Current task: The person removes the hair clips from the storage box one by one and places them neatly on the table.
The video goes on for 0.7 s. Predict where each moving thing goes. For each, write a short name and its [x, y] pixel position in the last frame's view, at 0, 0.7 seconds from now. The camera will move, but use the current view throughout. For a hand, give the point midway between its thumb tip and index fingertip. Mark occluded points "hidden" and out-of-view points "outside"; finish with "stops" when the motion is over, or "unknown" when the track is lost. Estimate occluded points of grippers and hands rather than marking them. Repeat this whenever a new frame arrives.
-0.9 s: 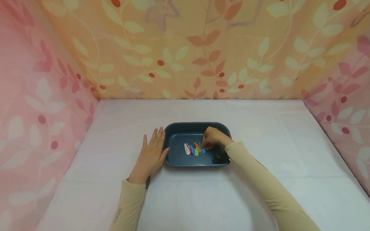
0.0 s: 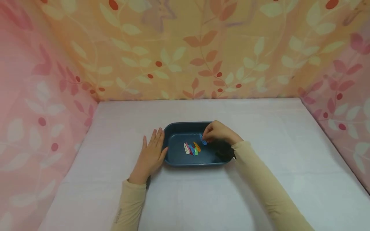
blue hair clip: [204, 139] [211, 132]
right hand: [202, 139] [211, 132]

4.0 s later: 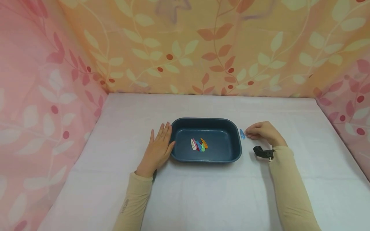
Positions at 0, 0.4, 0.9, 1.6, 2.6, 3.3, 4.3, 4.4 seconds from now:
right hand: [247, 132] [247, 126] [235, 124] [217, 128] [204, 140] [205, 143] [205, 138] [205, 137]

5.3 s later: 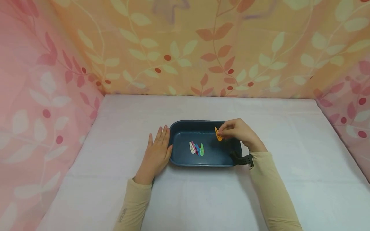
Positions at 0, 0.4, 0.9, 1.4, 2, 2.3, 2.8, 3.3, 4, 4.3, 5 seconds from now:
orange hair clip: [218, 133] [223, 132] [230, 131] [237, 133] [241, 134] [244, 133] [247, 133] [246, 136] stops
right hand: [218, 134] [224, 132] [231, 130] [237, 132] [241, 133] [243, 132] [248, 133] [248, 135] [248, 136] [249, 136] [251, 134]

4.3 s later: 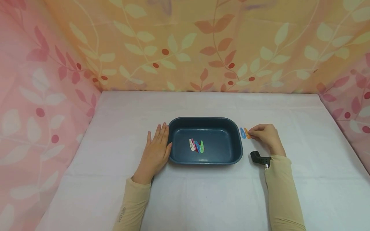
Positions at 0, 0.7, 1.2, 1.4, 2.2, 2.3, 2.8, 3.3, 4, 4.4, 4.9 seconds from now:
green hair clip: [202, 146] [202, 146] [202, 146] [202, 146] [202, 146] [202, 146] [202, 147] [203, 147] [203, 143] [203, 140] [206, 137]
right hand: [250, 132] [252, 130] [243, 128] [234, 127] [205, 137] [205, 139] [203, 146] [202, 146] [202, 142] [202, 139] [205, 136]

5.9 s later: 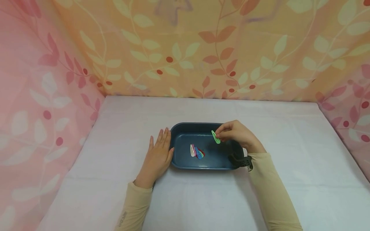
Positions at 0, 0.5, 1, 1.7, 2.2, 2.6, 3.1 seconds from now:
green hair clip: [216, 137] [222, 135] [230, 135] [241, 135] [244, 135] [249, 135] [254, 135]
right hand: [215, 136] [222, 135] [231, 134] [241, 134] [245, 134] [248, 133] [254, 135]

